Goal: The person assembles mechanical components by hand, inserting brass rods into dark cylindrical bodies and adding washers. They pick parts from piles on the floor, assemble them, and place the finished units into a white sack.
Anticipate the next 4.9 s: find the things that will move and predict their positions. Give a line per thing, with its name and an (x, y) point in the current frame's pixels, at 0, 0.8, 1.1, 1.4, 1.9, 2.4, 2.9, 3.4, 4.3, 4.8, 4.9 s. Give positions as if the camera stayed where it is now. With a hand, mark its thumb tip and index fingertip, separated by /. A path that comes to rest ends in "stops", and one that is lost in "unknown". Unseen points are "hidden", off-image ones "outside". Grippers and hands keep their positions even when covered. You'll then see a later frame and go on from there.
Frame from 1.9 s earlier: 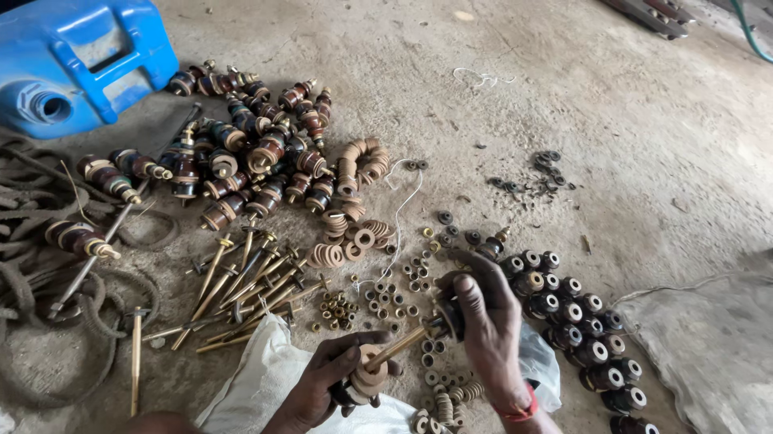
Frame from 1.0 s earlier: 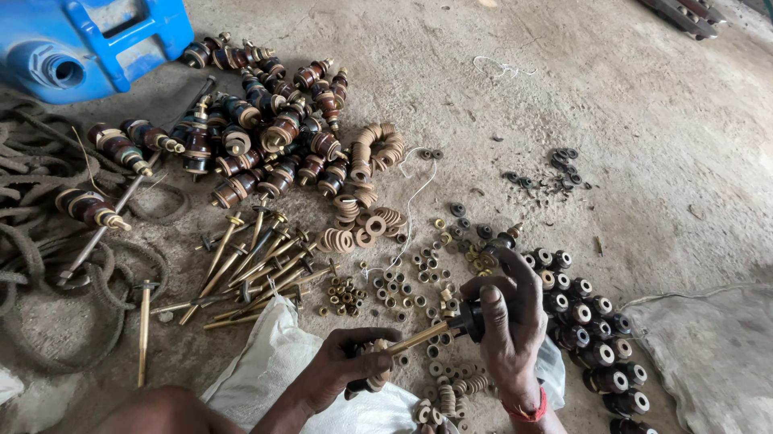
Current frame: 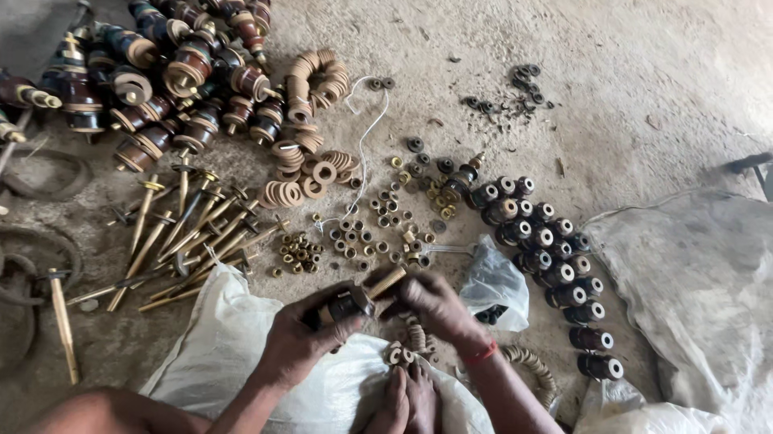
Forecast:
brass rod with dark insulator and washers: (342, 307) (350, 319) (346, 330) (344, 361) (356, 346) (330, 304) (345, 307) (351, 310) (366, 335) (359, 344) (358, 350)
dark cylindrical insulator: (348, 304) (356, 317) (351, 329) (350, 359) (363, 343) (332, 302) (347, 303) (356, 306) (370, 332) (366, 343) (362, 349)
left hand: (353, 324)/(348, 289) (360, 330)/(363, 315) (354, 350)/(355, 327) (354, 384)/(349, 353) (364, 364)/(354, 334) (339, 313)/(335, 302) (346, 310)/(344, 302) (355, 314)/(352, 307) (369, 347)/(376, 334) (365, 363)/(374, 345) (359, 369)/(369, 348)
right hand: (406, 290)/(385, 279) (423, 303)/(415, 281) (416, 321)/(409, 297) (410, 357)/(404, 335) (385, 351)/(377, 333) (439, 227)/(450, 226) (390, 270)/(385, 256) (495, 315)/(497, 310) (434, 330)/(434, 309) (433, 338)/(435, 315) (431, 348)/(430, 327)

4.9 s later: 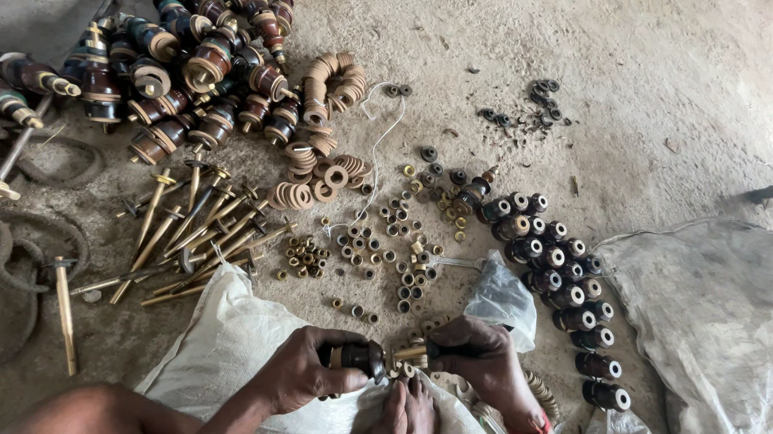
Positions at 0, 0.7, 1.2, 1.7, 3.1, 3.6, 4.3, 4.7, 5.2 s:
brass rod with dark insulator and washers: (360, 358) (364, 379) (319, 296) (335, 304) (346, 310) (340, 323) (345, 328) (350, 329) (355, 332)
dark cylindrical insulator: (365, 358) (365, 379) (318, 296) (332, 304) (344, 310) (341, 323) (347, 327) (351, 329) (349, 337)
left hand: (361, 379)/(371, 357) (368, 402)/(369, 369) (331, 311)/(327, 297) (341, 322)/(338, 299) (346, 332)/(345, 306) (343, 351)/(340, 319) (348, 356)/(347, 322) (355, 357)/(355, 326) (350, 362)/(346, 317)
right hand: (434, 362)/(434, 340) (401, 386)/(399, 366) (364, 277)/(368, 269) (386, 280)/(378, 261) (410, 300)/(403, 278) (412, 312)/(405, 301) (423, 303)/(415, 283) (418, 309)/(416, 315) (417, 303)/(410, 309)

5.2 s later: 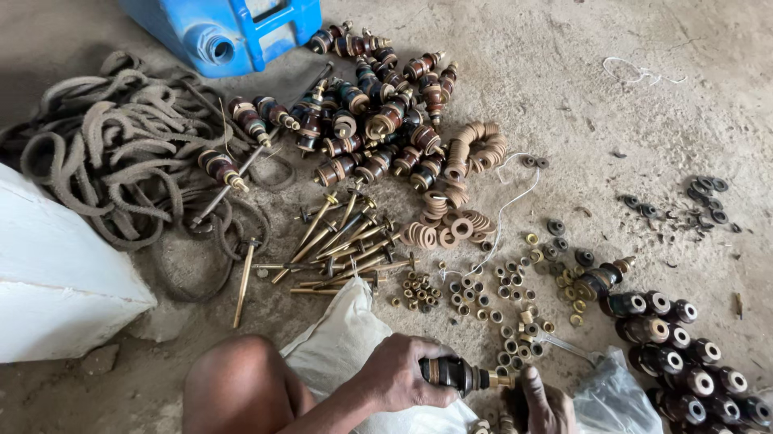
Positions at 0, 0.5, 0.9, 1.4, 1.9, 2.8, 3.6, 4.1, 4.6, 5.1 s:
brass rod with dark insulator and washers: (457, 375) (453, 372) (444, 370) (288, 200) (293, 186) stops
dark cylindrical insulator: (457, 375) (454, 372) (445, 369) (290, 199) (300, 181) stops
brass rod with flanged head: (243, 283) (243, 283) (243, 283) (243, 283) (246, 267) (448, 346) (434, 288) (468, 354) (474, 365) (453, 365)
tan cork washer: hidden hidden hidden hidden hidden hidden (470, 258) (433, 359) (411, 351) hidden
left hand: (450, 400)/(453, 357) (448, 396)/(450, 361) (450, 396)/(450, 359) (304, 208)/(288, 200) (257, 270)/(244, 242) (441, 327)/(416, 302) (411, 287)/(402, 310) (431, 306)/(454, 340) (424, 339)/(433, 335) (429, 335)/(425, 349)
right hand: (522, 371)/(511, 375) (530, 371)/(519, 359) (518, 366)/(510, 353) (516, 380)/(508, 376) (538, 387)/(526, 382) (480, 369)/(468, 357) (485, 279)/(485, 266) (515, 378)/(527, 358) (537, 385)/(533, 374) (546, 380)/(546, 358)

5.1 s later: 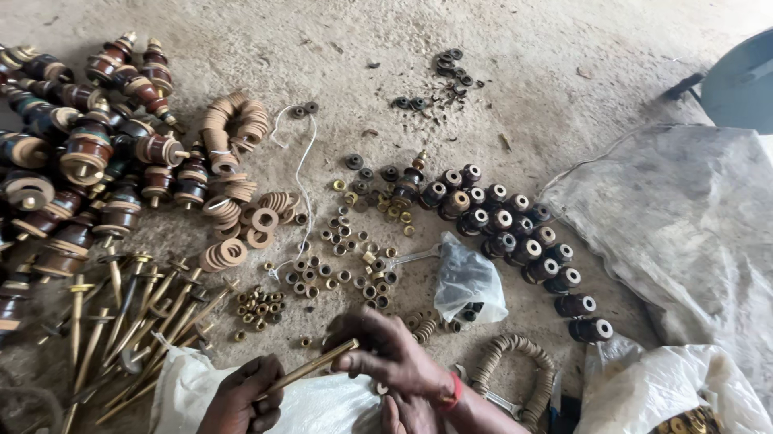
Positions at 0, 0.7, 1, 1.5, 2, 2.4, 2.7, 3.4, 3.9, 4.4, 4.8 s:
brass rod with flanged head: (309, 368) (306, 379) (312, 368) (265, 389) (169, 381) (156, 344) (186, 328) (254, 386) (217, 422) (259, 362) (288, 357)
dark cylindrical insulator: hidden (499, 254) (499, 257) (356, 334) (255, 258) (239, 270) (287, 284) (268, 343) (215, 421) (249, 369) (273, 365)
short dark insulator base: hidden hidden (480, 254) (312, 358) (186, 409) (174, 385) (197, 372) (246, 393) (250, 402) (230, 403) (253, 398)
tan cork washer: hidden hidden hidden hidden hidden hidden (255, 264) (254, 378) (255, 391) stops
left hand: (270, 361)/(276, 375) (258, 374)/(262, 374) (266, 364)/(278, 367) (231, 359)/(274, 353) (164, 400)/(189, 379) (151, 367)/(173, 358) (185, 349)/(196, 345) (205, 361)/(266, 344) (214, 358)/(274, 351) (219, 370)/(246, 350) (246, 351)/(268, 353)
right hand: (354, 342)/(351, 318) (475, 252)/(500, 247) (474, 251)/(490, 249) (334, 356)/(339, 306) (238, 265)/(238, 252) (225, 279)/(228, 268) (262, 274)/(263, 258) (285, 307)/(277, 262) (240, 400)/(220, 330) (295, 373)/(271, 338) (420, 326)/(421, 318)

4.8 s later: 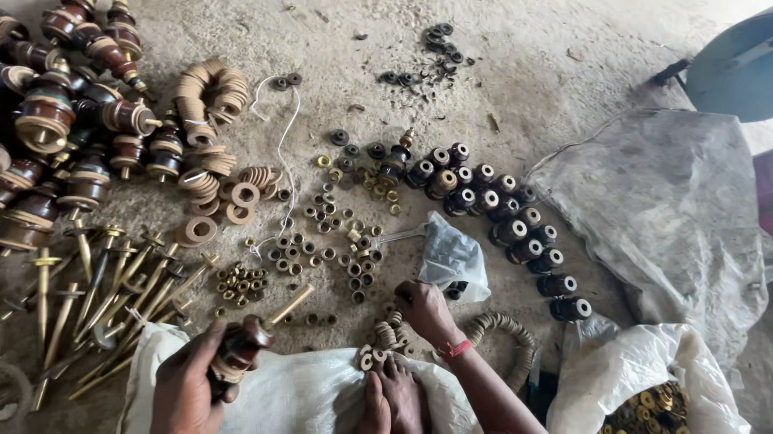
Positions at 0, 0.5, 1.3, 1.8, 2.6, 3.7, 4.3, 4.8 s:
brass rod with flanged head: (260, 332) (289, 343) (296, 376) (276, 359) (244, 321) (284, 337) stops
dark cylindrical insulator: (244, 341) (275, 350) (280, 384) (266, 366) (233, 329) (275, 345) stops
short dark insulator base: (223, 375) (248, 381) (253, 402) (239, 392) (212, 359) (252, 379) (255, 379) (248, 380)
tan cork washer: (230, 365) (257, 371) (264, 395) (248, 382) (220, 348) (257, 369) stops
left hand: (214, 327)/(238, 329) (250, 336)/(262, 348) (266, 366)/(268, 370) (245, 349)/(252, 356) (205, 322)/(214, 324) (240, 332)/(267, 332) (252, 336)/(269, 336) (245, 339)/(263, 337)
right hand: (396, 299)/(397, 291) (361, 295)/(359, 296) (358, 363)/(353, 345) (303, 345)/(298, 332) (391, 209)/(395, 200) (326, 330)/(321, 316) (449, 292)/(458, 286) (359, 311)/(350, 289)

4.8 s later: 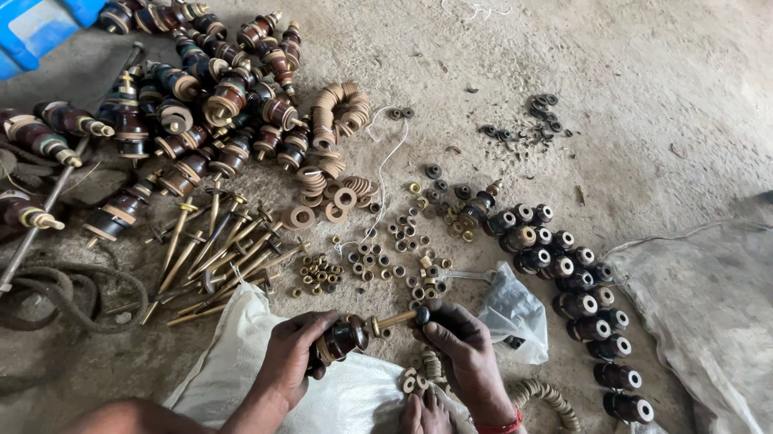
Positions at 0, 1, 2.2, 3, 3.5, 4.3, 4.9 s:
brass rod with flanged head: (359, 332) (370, 376) (315, 305) (315, 296) (335, 317) stops
dark cylindrical insulator: (345, 336) (358, 376) (302, 314) (304, 304) (325, 321) stops
short dark insulator base: (316, 353) (329, 383) (281, 337) (282, 323) (297, 337) stops
tan cork washer: (326, 347) (340, 380) (286, 328) (289, 316) (307, 331) stops
left hand: (327, 316)/(337, 321) (346, 347)/(349, 360) (276, 302)/(290, 300) (283, 289)/(293, 290) (309, 303)/(314, 304) stops
right hand: (432, 327)/(428, 305) (403, 371)/(399, 353) (378, 275)/(367, 253) (380, 288)/(378, 276) (400, 312)/(394, 290) (429, 284)/(412, 283) (418, 298)/(405, 285)

